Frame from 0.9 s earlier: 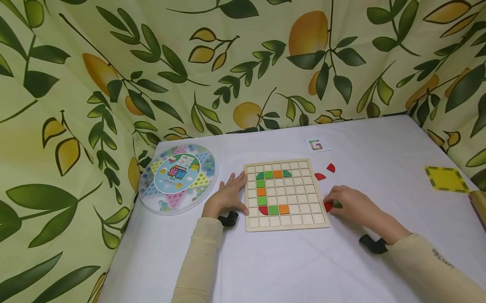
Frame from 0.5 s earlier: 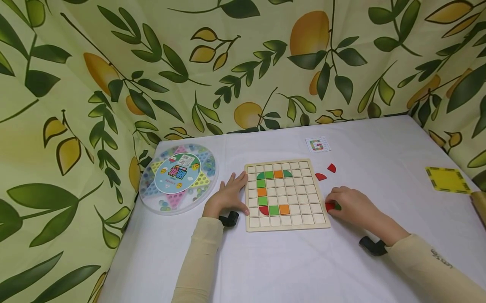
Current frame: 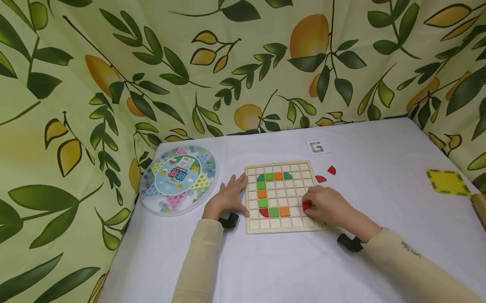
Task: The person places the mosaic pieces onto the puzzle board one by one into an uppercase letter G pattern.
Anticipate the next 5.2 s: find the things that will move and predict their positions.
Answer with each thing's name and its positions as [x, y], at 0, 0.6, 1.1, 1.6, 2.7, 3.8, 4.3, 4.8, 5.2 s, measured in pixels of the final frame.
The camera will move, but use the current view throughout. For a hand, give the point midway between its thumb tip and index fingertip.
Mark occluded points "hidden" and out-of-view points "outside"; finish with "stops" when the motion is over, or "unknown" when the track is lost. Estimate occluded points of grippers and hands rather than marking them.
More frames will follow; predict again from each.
red quarter-circle mosaic piece: [307, 205] [294, 210] stops
green square mosaic piece: [340, 208] [340, 208] [340, 208] [341, 208] [318, 199] [292, 201] stops
right hand: [309, 210] [295, 214] [306, 210] [341, 213] [321, 202] [294, 202] [323, 183] [322, 180] [318, 181]

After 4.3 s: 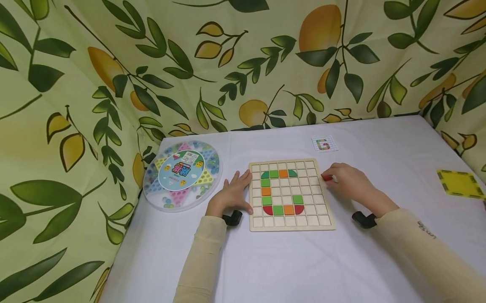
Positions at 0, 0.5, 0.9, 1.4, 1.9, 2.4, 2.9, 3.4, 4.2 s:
red quarter-circle mosaic piece: [327, 178] [325, 176] [323, 176] [298, 186] [297, 187] [296, 188] stops
right hand: [329, 182] [328, 180] [325, 180] [297, 191] [296, 192] [296, 191] [342, 170] [344, 173] [334, 171]

